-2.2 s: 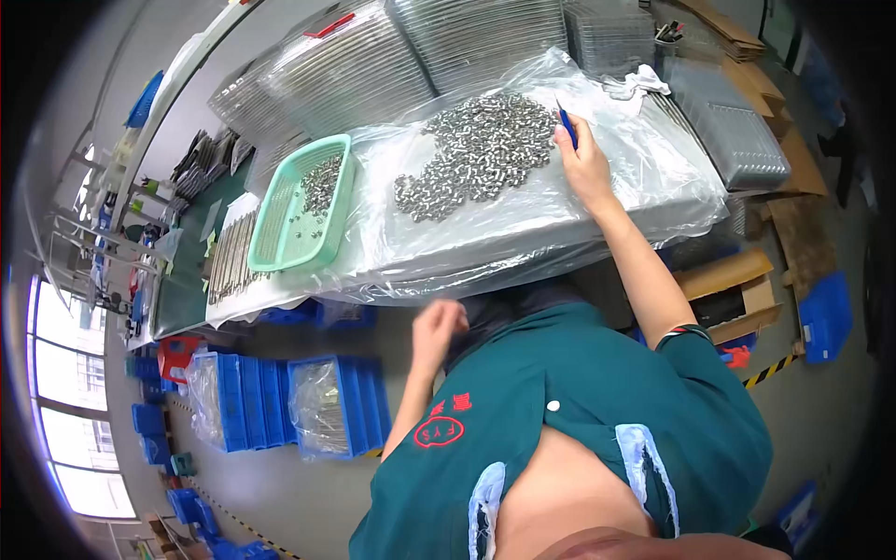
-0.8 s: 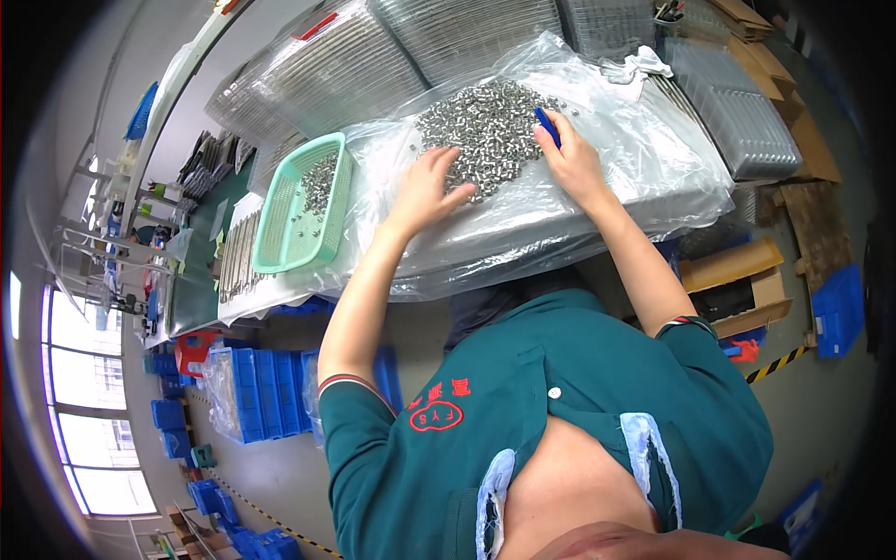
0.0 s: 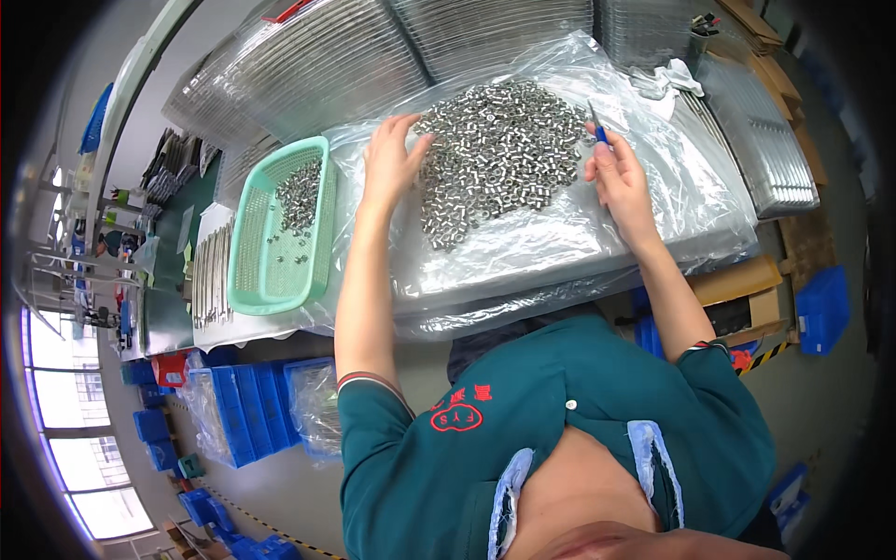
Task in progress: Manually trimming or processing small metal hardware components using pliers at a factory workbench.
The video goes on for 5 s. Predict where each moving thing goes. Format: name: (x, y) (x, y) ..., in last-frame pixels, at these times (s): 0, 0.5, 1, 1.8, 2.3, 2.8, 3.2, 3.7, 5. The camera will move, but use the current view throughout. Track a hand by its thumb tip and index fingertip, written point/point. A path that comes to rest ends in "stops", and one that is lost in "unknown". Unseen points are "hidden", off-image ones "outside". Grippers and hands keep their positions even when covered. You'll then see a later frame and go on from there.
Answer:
blue utility knife: (602, 137) (551, 121) (540, 140) (525, 154) (527, 157) (525, 157) (527, 158) (508, 134) (540, 130)
small metal ring: hidden hidden (426, 142) (491, 146) (495, 139) (492, 143) (493, 144) (471, 133) (472, 136)
left hand: (429, 137)/(418, 117) (404, 156)/(400, 154) (425, 146)/(420, 137) (491, 155)/(485, 140) (451, 136)/(454, 133) (487, 152)/(481, 140) (489, 151)/(483, 136) (470, 143)/(464, 133) (472, 148)/(468, 134)
right hand: (602, 145)/(588, 130) (540, 76)/(535, 91) (521, 107)/(502, 125) (495, 139)/(497, 153) (501, 130)/(486, 150) (500, 134)/(504, 152) (501, 138)/(507, 154) (503, 139)/(498, 127) (508, 119)/(500, 126)

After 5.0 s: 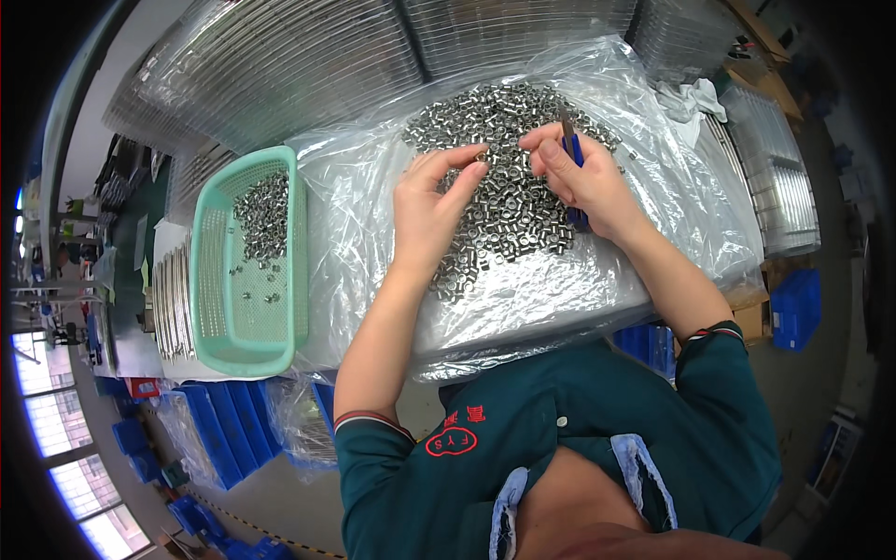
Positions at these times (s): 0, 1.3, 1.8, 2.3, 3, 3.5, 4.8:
blue utility knife: (574, 161) (532, 172) (565, 172) (558, 185) stops
small metal ring: (484, 154) (488, 160) (506, 170) (510, 173) (510, 174) (513, 176) hidden
left hand: (483, 171)/(479, 151) (483, 169)/(477, 159) (498, 180)/(499, 158) (498, 180)/(504, 160) (504, 182)/(502, 165) (509, 186)/(504, 165) (468, 168)/(463, 156)
right hand: (539, 144)/(522, 147) (526, 181)/(519, 161) (529, 159)/(514, 168) (521, 170)/(509, 173) (520, 170)/(513, 176) (518, 167)/(498, 179) (523, 158)/(507, 170)

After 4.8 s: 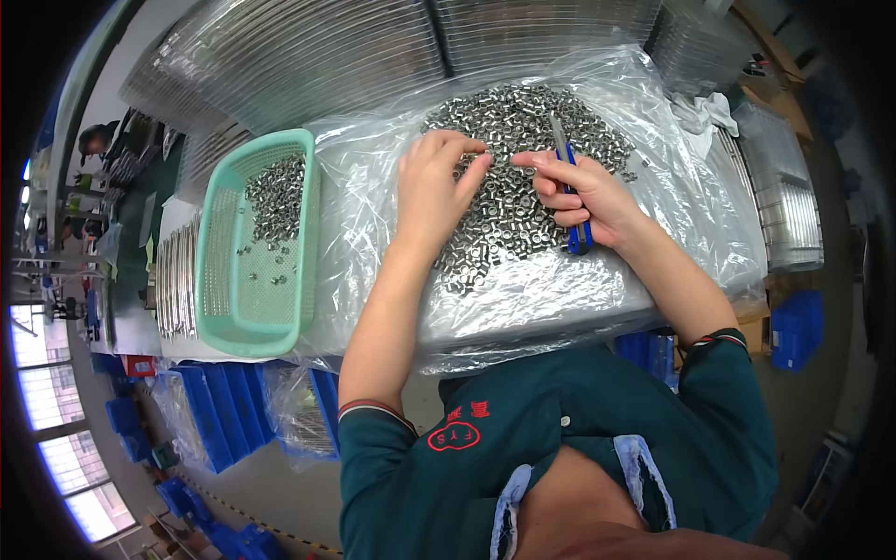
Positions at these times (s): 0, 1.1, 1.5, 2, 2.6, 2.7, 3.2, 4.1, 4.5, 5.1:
small metal ring: (489, 151) (529, 169) (527, 170) (527, 171) (524, 170) (525, 170) (520, 166) hidden hidden hidden
small metal ring: hidden hidden hidden hidden hidden hidden hidden (492, 146) (521, 168) (529, 169)
left hand: (484, 163)/(480, 152) (502, 165)/(495, 147) (515, 179)/(516, 161) (519, 180)/(521, 158) (518, 176)/(517, 154) (518, 177)/(517, 158) (505, 167)/(499, 150) (486, 157)/(481, 144) (517, 177)/(514, 159) (478, 153)/(476, 143)

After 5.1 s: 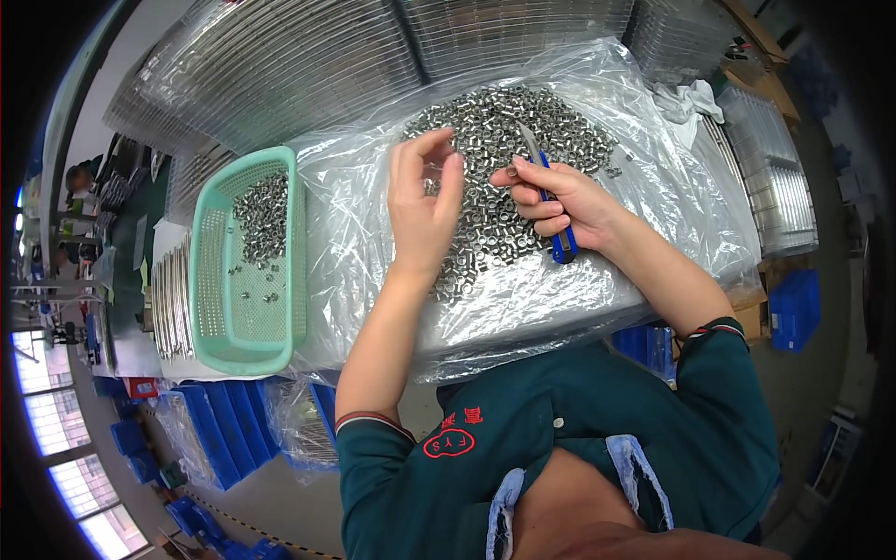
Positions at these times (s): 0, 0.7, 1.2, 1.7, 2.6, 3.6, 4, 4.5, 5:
small metal ring: hidden hidden hidden hidden (403, 174) (508, 176) (509, 174) (506, 174) (489, 161)
left hand: (458, 159)/(456, 150) (501, 181)/(501, 158) (503, 182)/(500, 158) (501, 182)/(499, 165) (400, 179)/(393, 167) (495, 177)/(488, 165) (475, 166)/(470, 154) (499, 182)/(498, 168) (485, 170)/(489, 151)
right hand: (518, 162)/(493, 181) (517, 166)/(521, 180) (517, 167)/(510, 171) (518, 167)/(518, 178) (519, 161)/(498, 171) (516, 165)/(501, 186) (517, 162)/(503, 186) (516, 169)/(520, 183) (529, 156)/(509, 171)

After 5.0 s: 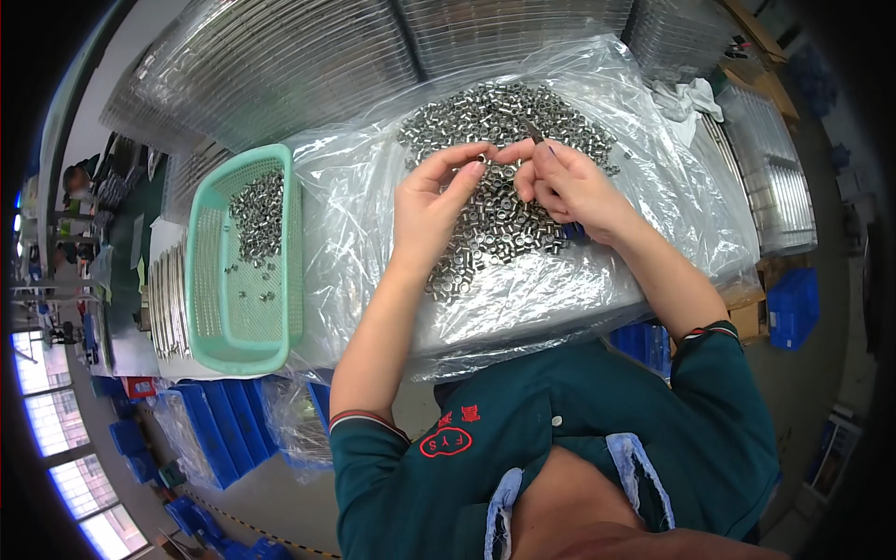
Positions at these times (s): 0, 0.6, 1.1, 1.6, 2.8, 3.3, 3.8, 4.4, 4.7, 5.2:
blue utility knife: (556, 182) (534, 167) (546, 156) (559, 173) (542, 187) (550, 178) (550, 179) (544, 188) stops
small metal ring: (486, 158) (477, 157) (468, 154) (470, 154) (481, 157) hidden hidden hidden hidden hidden
small metal ring: hidden hidden hidden hidden hidden hidden (419, 166) (488, 163) (491, 171) (503, 169)
left hand: (482, 167)/(486, 149) (474, 163)/(472, 150) (456, 155)/(465, 145) (464, 161)/(467, 142) (462, 159)/(463, 146) (336, 133)/(352, 124) (418, 173)/(409, 173) (473, 161)/(470, 149) (481, 166)/(481, 152) (441, 155)/(456, 158)
right hand: (526, 154)/(506, 169) (520, 173)/(518, 155) (529, 159)/(522, 140) (538, 137)/(514, 142) (512, 165)/(503, 182) (531, 138)/(506, 161) (540, 129)/(509, 159) (512, 167)/(494, 180) (510, 173)/(497, 185) (513, 165)/(491, 178)

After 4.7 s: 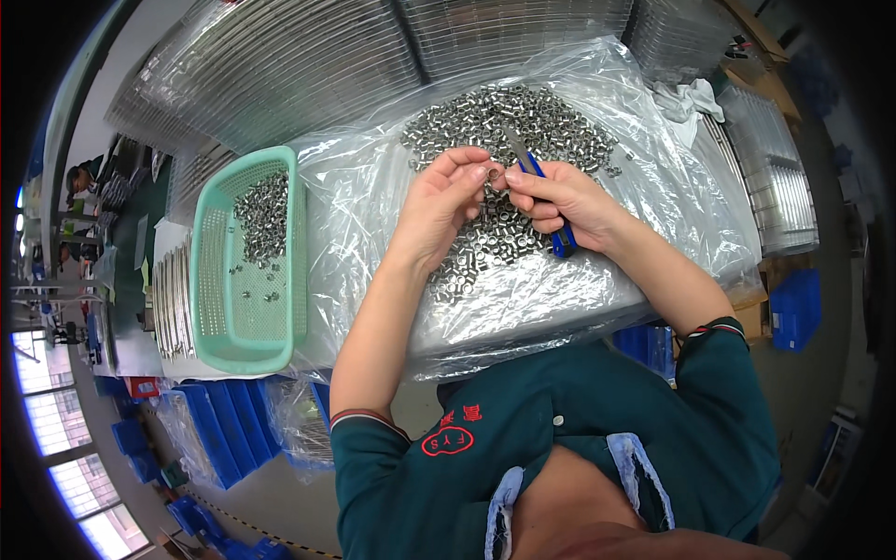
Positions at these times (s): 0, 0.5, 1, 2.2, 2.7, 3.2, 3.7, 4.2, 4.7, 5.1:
small metal ring: hidden hidden hidden hidden (406, 154) (467, 155) (509, 170) stops
left hand: (484, 168)/(484, 153) (445, 157)/(460, 160) (503, 182)/(500, 165) (397, 149)/(405, 136) (404, 156)/(402, 145) (467, 162)/(461, 140) (489, 176)/(481, 139) (502, 182)/(501, 161) stops
right hand: (512, 174)/(500, 186) (516, 166)/(494, 179) (517, 166)/(519, 184) (516, 166)/(497, 173) (519, 161)/(500, 171) (516, 165)/(496, 176) (517, 160)/(503, 181) (518, 161)/(518, 184) stops

